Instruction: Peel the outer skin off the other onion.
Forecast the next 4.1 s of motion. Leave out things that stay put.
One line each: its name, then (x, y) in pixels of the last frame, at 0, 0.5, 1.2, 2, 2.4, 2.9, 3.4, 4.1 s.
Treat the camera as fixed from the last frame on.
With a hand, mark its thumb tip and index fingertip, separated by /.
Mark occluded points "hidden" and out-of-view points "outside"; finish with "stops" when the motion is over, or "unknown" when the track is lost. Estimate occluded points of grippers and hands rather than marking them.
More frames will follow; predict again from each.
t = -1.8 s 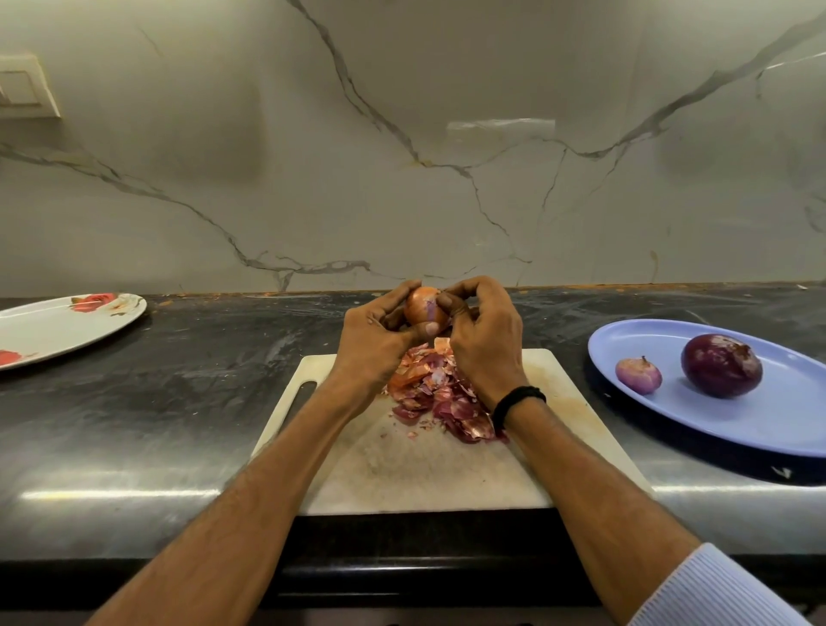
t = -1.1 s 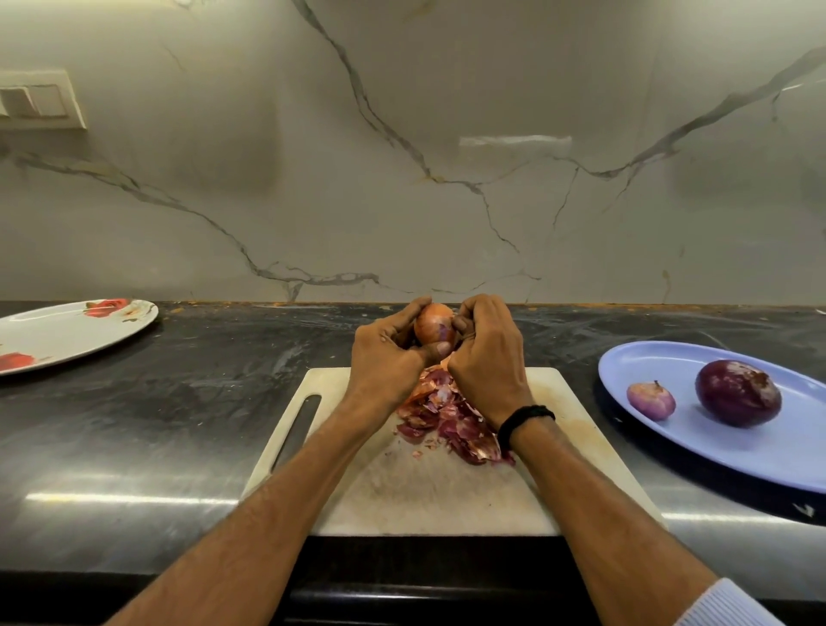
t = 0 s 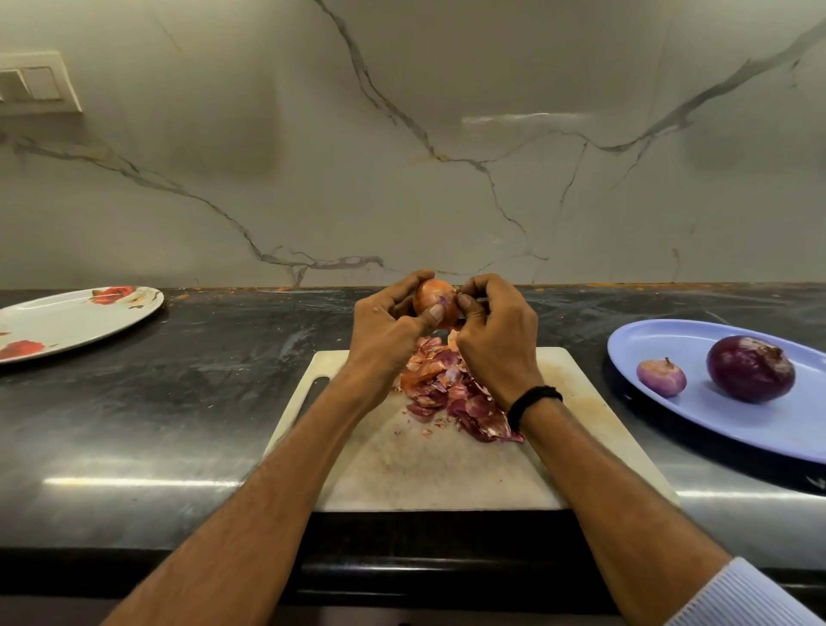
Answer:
small red onion: (436, 302) (437, 301) (429, 290) (415, 284) (419, 290) stops
left hand: (442, 313)/(432, 275) (440, 315)/(439, 280) (438, 314)/(424, 270) (409, 291)/(412, 280) (414, 293)/(415, 282) (424, 294)/(411, 277) (434, 305)/(413, 277) (414, 287)/(410, 277)
right hand: (469, 299)/(464, 297) (474, 302)/(466, 299) (448, 285)/(459, 279) (476, 302)/(469, 298) (445, 294)/(450, 293) (435, 310)/(442, 291) (447, 312)/(449, 298) (456, 308)/(455, 311)

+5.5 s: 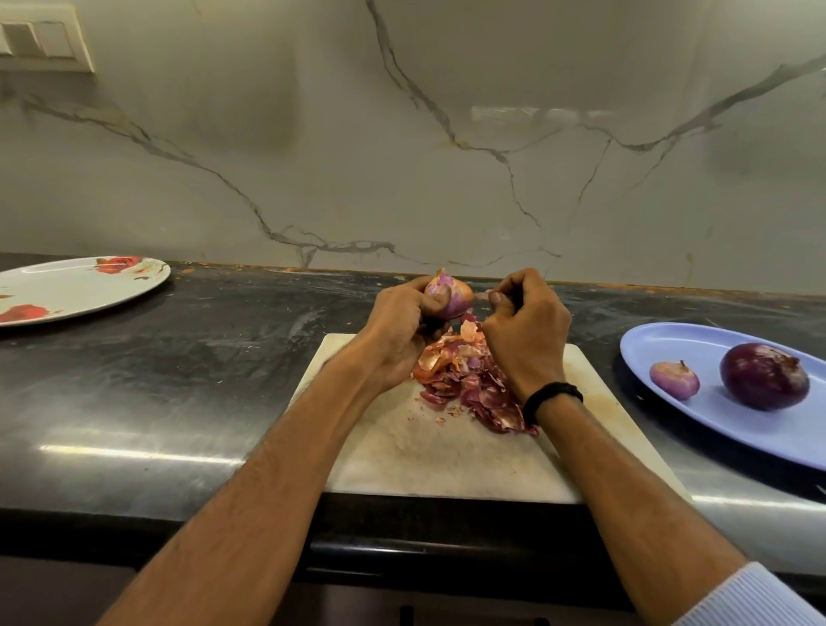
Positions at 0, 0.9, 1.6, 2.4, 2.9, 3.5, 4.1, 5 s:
small red onion: (448, 297) (449, 292) (443, 296) (441, 290) (425, 267) (436, 280) (445, 284) (444, 280)
left hand: (439, 314)/(454, 287) (437, 258)/(457, 290) (431, 260)/(452, 301) (429, 254)/(448, 293) (392, 243)/(437, 264) (438, 276)/(443, 248) (459, 290)/(456, 256) (431, 266)/(444, 268)
right hand: (501, 299)/(501, 299) (454, 313)/(459, 274) (448, 309)/(455, 297) (473, 296)/(462, 289) (484, 301)/(476, 301) (474, 290)/(473, 283) (463, 298)/(465, 292) (491, 297)/(491, 294)

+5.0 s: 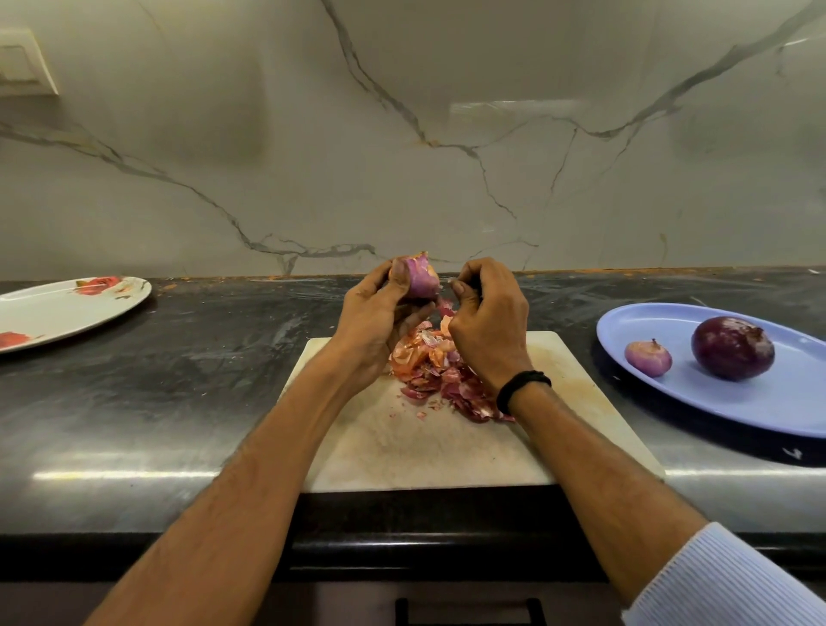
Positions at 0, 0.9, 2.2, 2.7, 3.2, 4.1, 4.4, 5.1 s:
small red onion: (417, 278) (411, 292) (407, 297) (413, 298) (407, 297) (408, 304) (411, 300) (399, 289)
left hand: (402, 264)/(417, 265) (390, 255)/(425, 290) (383, 262)/(427, 300) (401, 262)/(427, 286) (391, 259)/(418, 289) (397, 265)/(427, 292) (388, 266)/(425, 292) (365, 264)/(402, 281)
right hand: (465, 290)/(464, 287) (403, 316)/(424, 277) (396, 325)/(417, 280) (400, 319)/(422, 286) (432, 289)/(428, 276) (433, 300)/(421, 292) (441, 299)/(429, 293) (459, 300)/(443, 278)

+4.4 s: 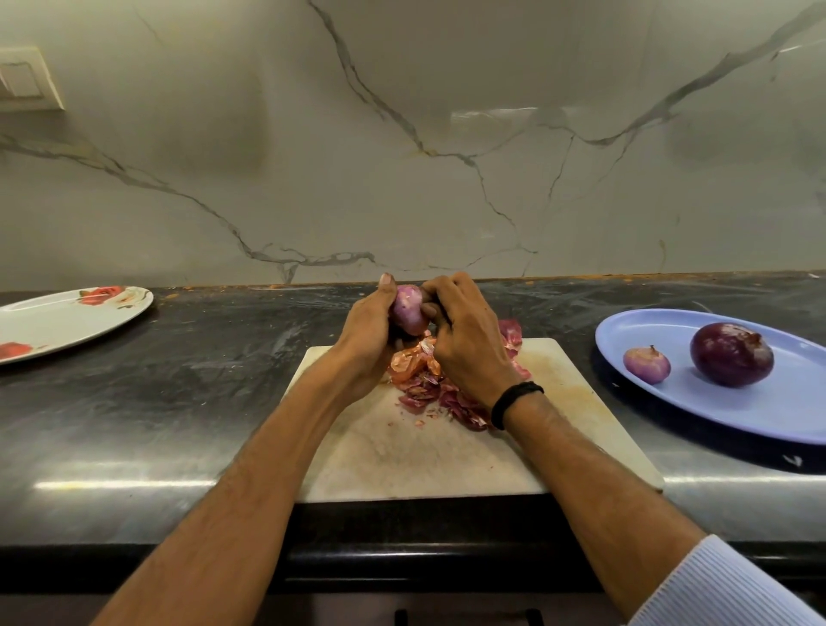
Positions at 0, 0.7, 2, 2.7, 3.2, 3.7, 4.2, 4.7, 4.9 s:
left hand: (386, 275)/(423, 300) (363, 274)/(399, 290) (388, 271)/(420, 293) (383, 269)/(418, 290) (394, 268)/(423, 294) stops
right hand: (439, 307)/(427, 302) (456, 308)/(441, 287) (476, 294)/(468, 275) (410, 327)/(421, 289) (418, 316)/(422, 291) (416, 314)/(422, 289) (418, 317)/(424, 309) (421, 316)/(420, 289) (419, 317)/(417, 288)

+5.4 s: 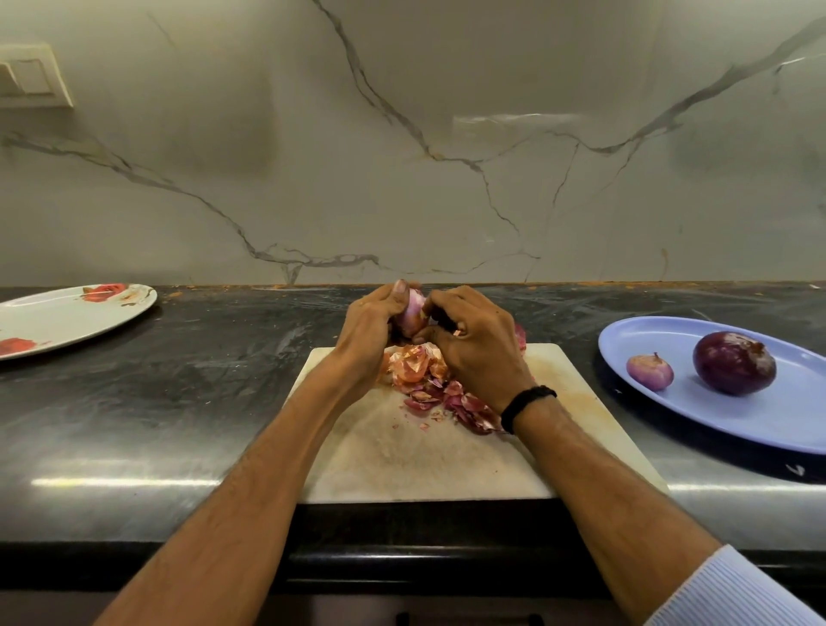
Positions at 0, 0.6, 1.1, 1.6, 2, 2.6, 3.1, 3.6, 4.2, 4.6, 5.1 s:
small red onion: (409, 311) (413, 310) (413, 306) (415, 301) (416, 298) (432, 293) (444, 307) (445, 310) (444, 315) (443, 308) (457, 298)
left hand: (398, 286)/(423, 299) (403, 282)/(424, 289) (399, 280)/(421, 288) (422, 303)/(415, 280) (427, 308)/(412, 276) (428, 295)/(421, 297) (439, 313)/(422, 295) (435, 306)/(429, 293) (435, 309)/(429, 313) (411, 307)/(410, 316) (415, 285)/(429, 298)
right hand: (427, 324)/(428, 303) (441, 305)/(436, 296) (450, 311)/(446, 313) (462, 300)/(450, 297) (447, 304)/(441, 299) (452, 290)/(446, 288) (462, 281)/(440, 287) (456, 284)/(439, 293) (451, 290)/(437, 297) (449, 283)/(437, 300) (466, 284)/(452, 291)

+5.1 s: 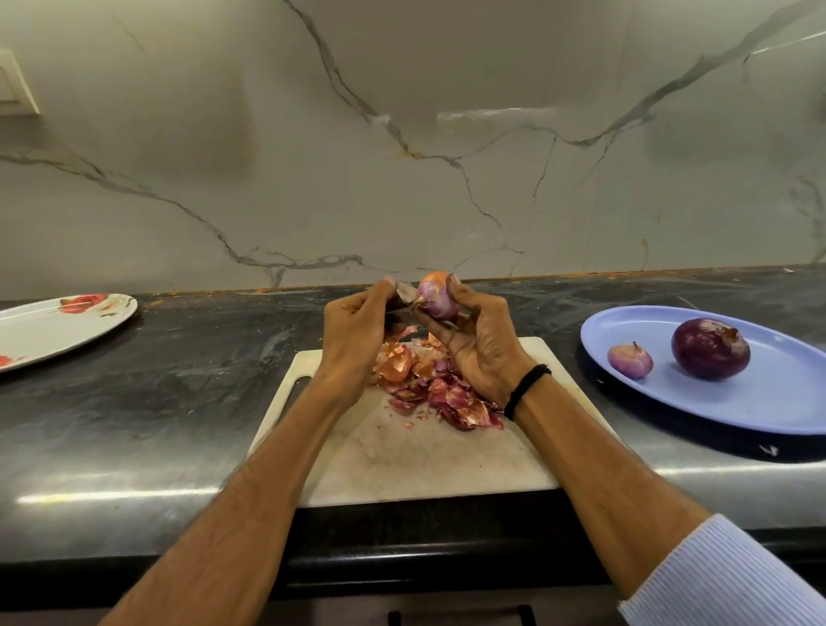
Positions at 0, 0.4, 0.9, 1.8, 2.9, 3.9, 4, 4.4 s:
small red onion: (438, 296) (434, 297) (427, 301) (422, 303) (426, 314) (416, 311) (416, 310) (422, 305)
left hand: (395, 285)/(409, 297) (407, 302)/(409, 291) (380, 309)/(379, 291) (403, 300)/(399, 284) (412, 308)/(404, 305) (427, 303)/(395, 324) (424, 303)/(396, 324) (407, 299)/(409, 313)
right hand: (446, 282)/(433, 289) (450, 282)/(432, 294) (433, 285)/(424, 289) (435, 287)/(424, 284) (435, 295)/(421, 299) (430, 295)/(417, 295) (430, 296)/(417, 294) (438, 290)/(422, 290)

